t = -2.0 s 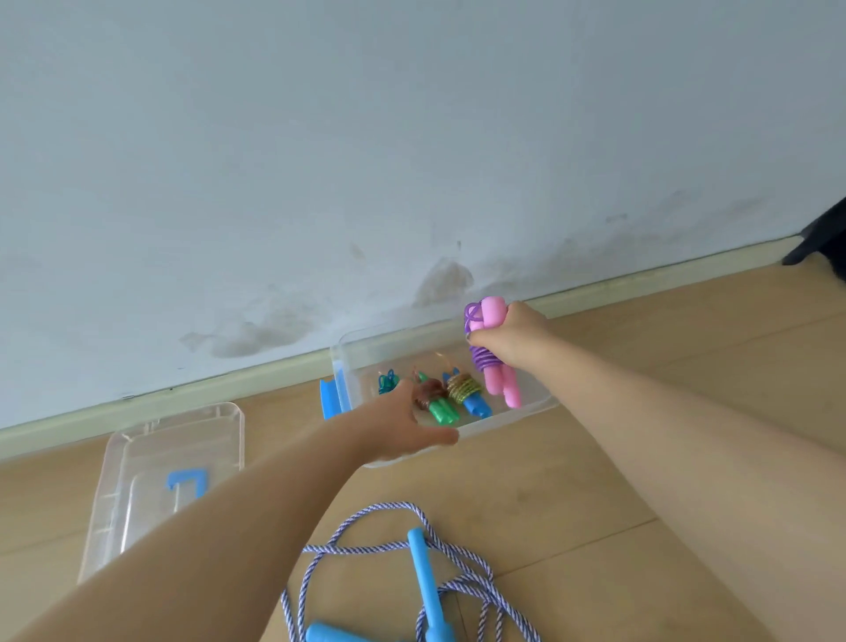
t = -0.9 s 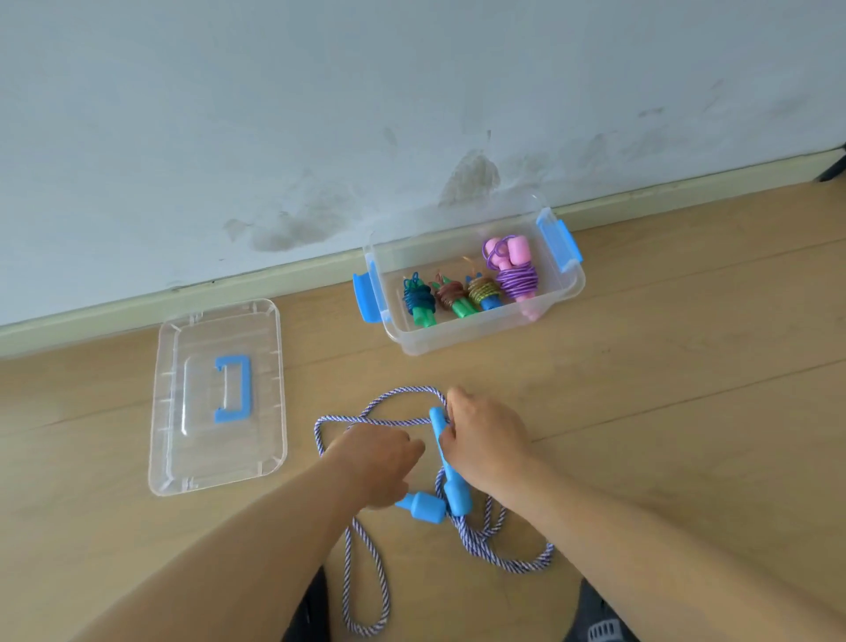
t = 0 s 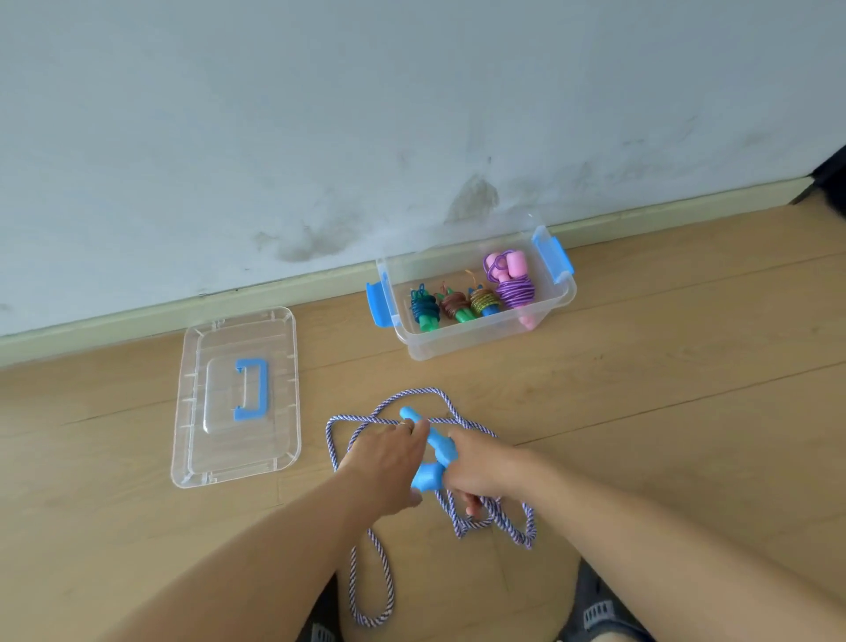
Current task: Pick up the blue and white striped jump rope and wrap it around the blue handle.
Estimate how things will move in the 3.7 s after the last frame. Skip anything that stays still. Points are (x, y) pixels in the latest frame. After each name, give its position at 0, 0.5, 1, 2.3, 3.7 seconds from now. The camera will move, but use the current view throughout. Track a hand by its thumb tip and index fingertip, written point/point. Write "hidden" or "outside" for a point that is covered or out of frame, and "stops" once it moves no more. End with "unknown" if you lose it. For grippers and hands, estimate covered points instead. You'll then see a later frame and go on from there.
striped jump rope with blue handles: (431, 470) (471, 336) (474, 296) (476, 231) (473, 305)
left hand: (420, 482)/(421, 425) (424, 403)/(441, 312) (448, 365)/(412, 324) (376, 233)/(370, 222) (383, 288)/(391, 251)
right hand: (447, 479)/(443, 461) (508, 400)/(481, 388) (472, 270)/(526, 385) (500, 176)/(485, 213) (420, 222)/(556, 260)

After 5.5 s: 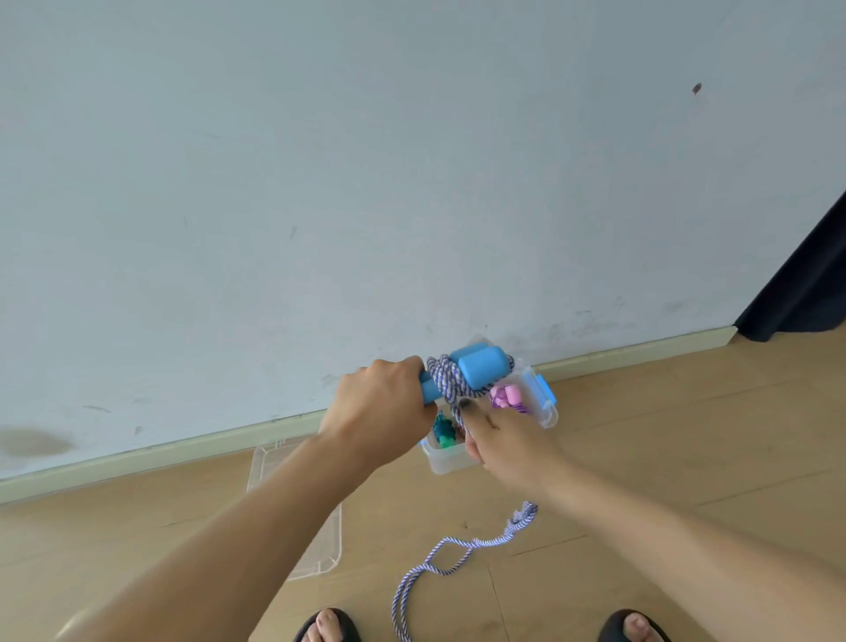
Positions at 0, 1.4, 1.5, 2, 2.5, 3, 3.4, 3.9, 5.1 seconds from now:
striped jump rope with blue handles: (457, 376) (453, 380) (453, 388) (484, 431) (489, 433) (491, 461) (498, 421) (444, 379) (436, 367)
left hand: (425, 388)/(413, 388) (427, 383)/(416, 364) (424, 394)/(416, 373) (428, 451)/(439, 412) (448, 434)/(432, 429) (438, 448)/(424, 448) (461, 431)/(445, 428) (401, 406)/(395, 409) (408, 404)/(387, 406)
right hand: (467, 403)/(475, 445) (451, 422)/(486, 464) (443, 435)/(490, 461) (467, 366)/(510, 399) (479, 363)/(517, 400) (451, 371)/(507, 400) (474, 361)/(515, 386) (451, 419)/(490, 463) (450, 408)/(489, 444)

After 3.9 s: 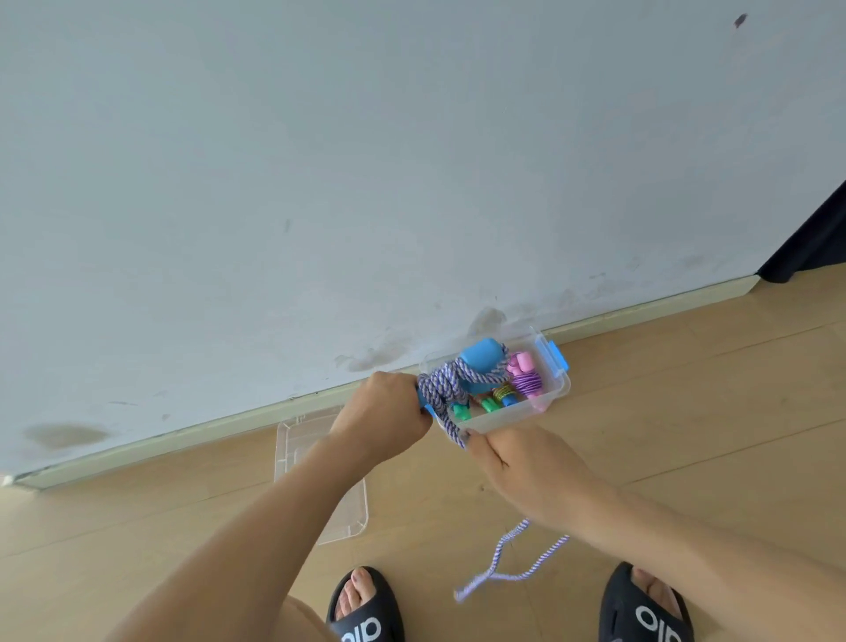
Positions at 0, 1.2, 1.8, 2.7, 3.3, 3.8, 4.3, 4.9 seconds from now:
striped jump rope with blue handles: (456, 380) (447, 369) (501, 433) (490, 457) (440, 388) (459, 428) (471, 457) (475, 431)
left hand: (415, 404)/(408, 410) (421, 402)/(400, 410) (469, 453)/(450, 454) (453, 463)/(443, 452) (413, 415)/(389, 429) (438, 456)/(418, 459) (499, 500)/(465, 426) (516, 459)/(487, 412)
right hand: (465, 425)/(505, 467) (464, 414)/(504, 451) (483, 371)/(532, 390) (464, 380)/(525, 397) (489, 402)/(507, 450) (471, 399)/(513, 409) (467, 394)/(508, 418) (471, 373)/(503, 407)

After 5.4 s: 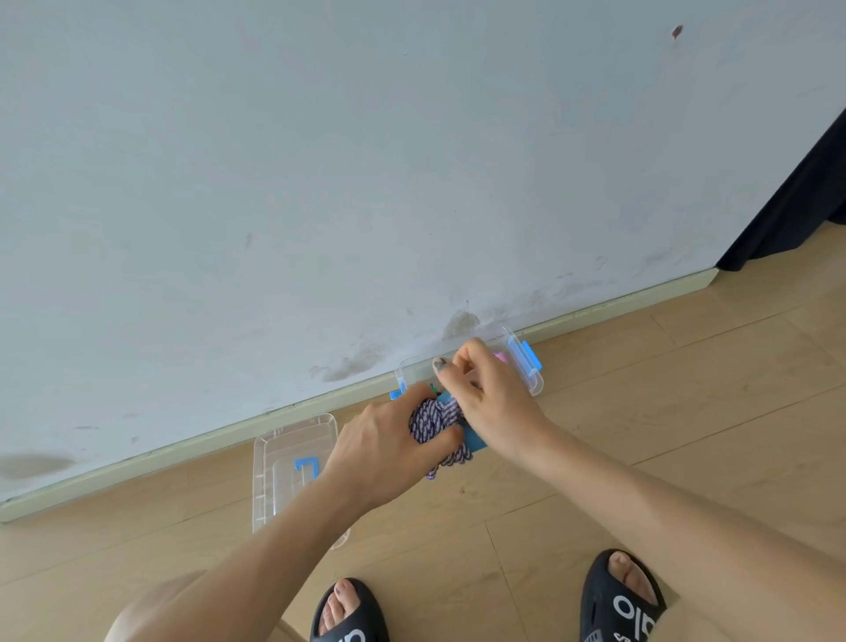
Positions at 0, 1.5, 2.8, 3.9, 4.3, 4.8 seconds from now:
left hand: (455, 423)/(441, 411) (449, 426)/(434, 380) (436, 419)/(416, 405) (446, 410)/(418, 401) (446, 415)/(414, 405) (471, 442)/(426, 410)
right hand: (437, 361)/(459, 383) (431, 384)/(454, 412) (466, 399)/(460, 404) (488, 403)/(474, 394) (463, 409)/(463, 401) (434, 399)/(436, 386)

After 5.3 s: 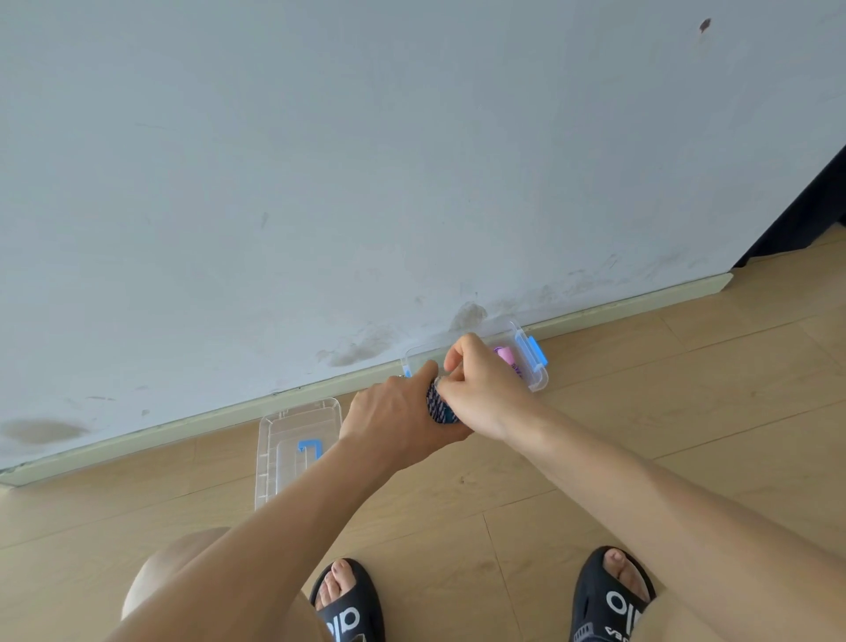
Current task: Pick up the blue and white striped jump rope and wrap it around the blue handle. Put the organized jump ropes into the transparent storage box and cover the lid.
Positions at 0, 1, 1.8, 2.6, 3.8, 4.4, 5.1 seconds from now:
striped jump rope with blue handles: (443, 401) (454, 411) (486, 379) (442, 388) (438, 382) (446, 392) (446, 392)
clear box lid with blue handle: (299, 457) (299, 457) (299, 457) (299, 457) (353, 419) (460, 378) (466, 358)
left hand: (472, 420)/(430, 392) (467, 399)/(444, 401) (419, 352)/(423, 363) (345, 419)/(339, 420) (352, 389)/(353, 393) (446, 336)/(434, 340) (413, 385)/(406, 370)
right hand: (449, 376)/(446, 367) (440, 339)/(458, 344) (466, 358)/(475, 353) (430, 365)/(434, 363) (428, 359)/(432, 378) (513, 356)/(492, 374) (512, 376)/(503, 396)

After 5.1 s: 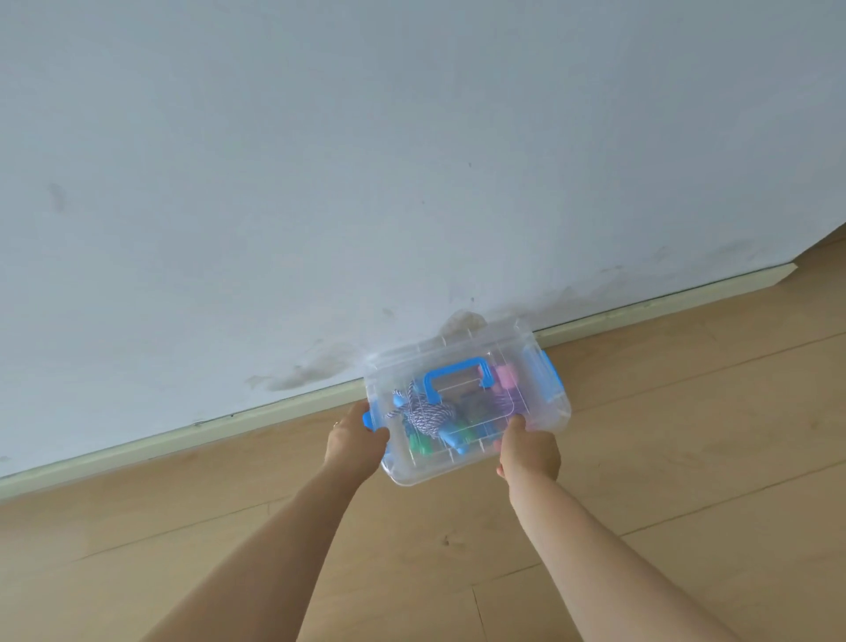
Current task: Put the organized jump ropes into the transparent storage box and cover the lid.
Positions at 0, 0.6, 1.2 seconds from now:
left hand: (381, 429)/(373, 402) (386, 435)/(375, 423) (386, 435)/(378, 429)
right hand: (518, 416)/(504, 438) (554, 400)/(556, 393) (553, 389)/(548, 381)

